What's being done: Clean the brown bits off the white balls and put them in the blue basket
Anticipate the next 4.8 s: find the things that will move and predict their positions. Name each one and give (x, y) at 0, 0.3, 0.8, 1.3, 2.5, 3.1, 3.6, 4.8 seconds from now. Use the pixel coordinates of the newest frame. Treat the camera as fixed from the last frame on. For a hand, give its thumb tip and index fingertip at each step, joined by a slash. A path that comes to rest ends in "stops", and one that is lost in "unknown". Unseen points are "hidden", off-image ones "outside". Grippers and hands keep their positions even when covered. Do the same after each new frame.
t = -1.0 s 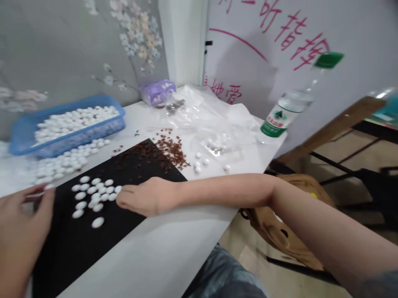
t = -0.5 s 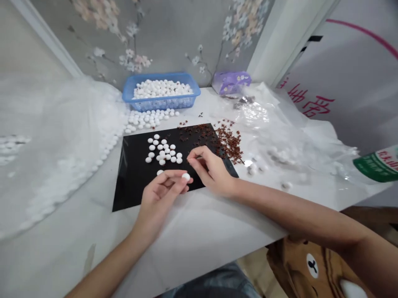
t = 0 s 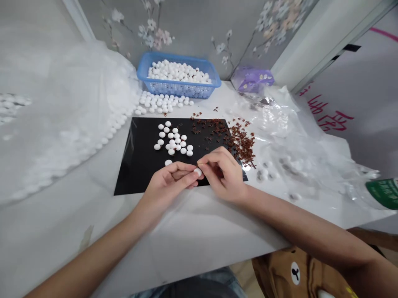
small white ball: (198, 172) (198, 171) (196, 171) (194, 169) (190, 165) (191, 168) (193, 169) (196, 171)
left hand: (199, 174)/(198, 170) (198, 171)/(197, 172) (197, 170)/(196, 172) (195, 169)/(194, 168) (189, 165)/(192, 159) (192, 164)/(194, 163) (196, 170)/(195, 167) (198, 171)/(192, 177)
right hand: (203, 166)/(200, 166) (204, 167)/(199, 168) (203, 169)/(197, 169) (202, 168)/(198, 167) (228, 134)/(225, 131) (210, 150)/(207, 150) (201, 162)/(200, 162) (200, 180)/(203, 160)

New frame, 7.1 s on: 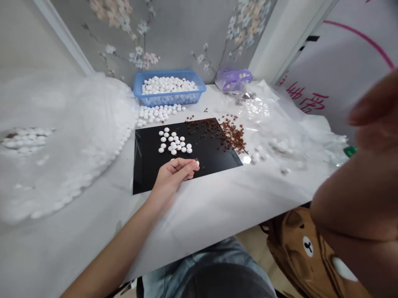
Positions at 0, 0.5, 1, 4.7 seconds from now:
small white ball: (197, 164) (195, 170) (188, 164) hidden
left hand: (197, 166)/(195, 165) (198, 169)/(196, 169) (188, 163)/(188, 166) unknown

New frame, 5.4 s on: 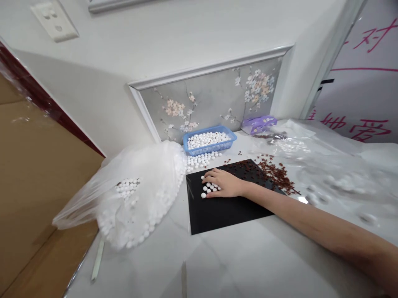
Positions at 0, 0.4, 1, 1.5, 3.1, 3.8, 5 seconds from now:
handful of white balls: (211, 186) (213, 187) (215, 185) (214, 186) (207, 139) hidden hidden
right hand: (208, 198)/(203, 184) (208, 194)/(209, 184) (209, 187)/(213, 184) (209, 189)/(216, 184) (202, 128)/(203, 128) (225, 186)/(229, 183) (199, 170)/(194, 182)

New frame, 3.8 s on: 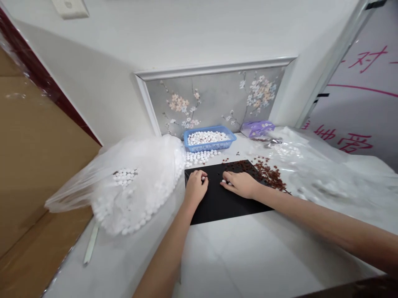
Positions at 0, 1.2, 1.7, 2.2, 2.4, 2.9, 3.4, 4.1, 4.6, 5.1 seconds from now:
left hand: (205, 178)/(208, 177) (193, 169)/(197, 176) (200, 175)/(203, 172) (194, 168)/(197, 168) (195, 166)/(198, 166) (206, 169)/(207, 169) (207, 172)/(208, 172) (208, 173)/(209, 173) (210, 174)/(211, 175) (193, 170)/(196, 172)
right hand: (222, 182)/(225, 180) (198, 164)/(193, 176) (196, 177)/(199, 179) (228, 109)/(225, 122) (287, 125)/(287, 136) (323, 213)/(340, 199) (298, 181)/(300, 182) (343, 175)/(338, 175) (314, 190)/(331, 173) (218, 167)/(218, 165)

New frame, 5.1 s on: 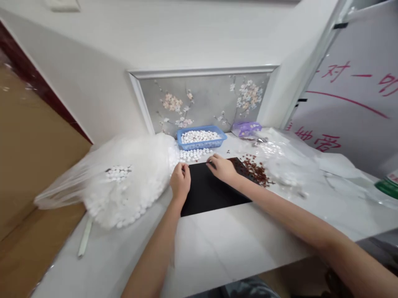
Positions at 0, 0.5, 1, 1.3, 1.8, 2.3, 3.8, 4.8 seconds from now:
left hand: (186, 166)/(189, 169) (186, 167)/(189, 170) (183, 165)/(186, 163) (182, 166)/(180, 164) (184, 166)/(183, 166) (184, 164)/(184, 165) (182, 164)/(181, 169) (183, 164)/(183, 168)
right hand: (210, 164)/(209, 163) (202, 158)/(200, 157) (189, 169)/(186, 165) (195, 161)/(197, 162) (197, 159)/(196, 161) (187, 160)/(187, 162) (183, 167)/(182, 166) (193, 161)/(191, 157)

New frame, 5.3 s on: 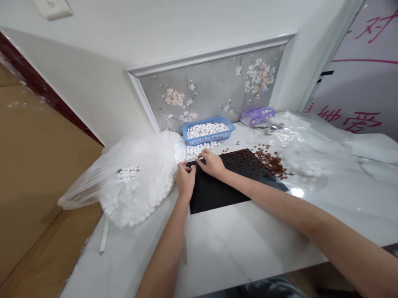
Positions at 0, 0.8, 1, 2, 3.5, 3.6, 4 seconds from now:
small white ball: hidden (200, 162) (201, 162) (211, 163) (212, 163) (212, 164) (206, 165)
left hand: (195, 166)/(189, 163) (203, 162)/(200, 161) (203, 162)/(200, 161) (210, 163)/(210, 162) (211, 164)/(212, 164) (211, 164)/(212, 164) (208, 165)/(208, 165)
right hand: (197, 160)/(198, 160) (229, 160)/(229, 159) (230, 158)/(229, 159) (215, 159)/(216, 161) (213, 165)/(213, 163) stops

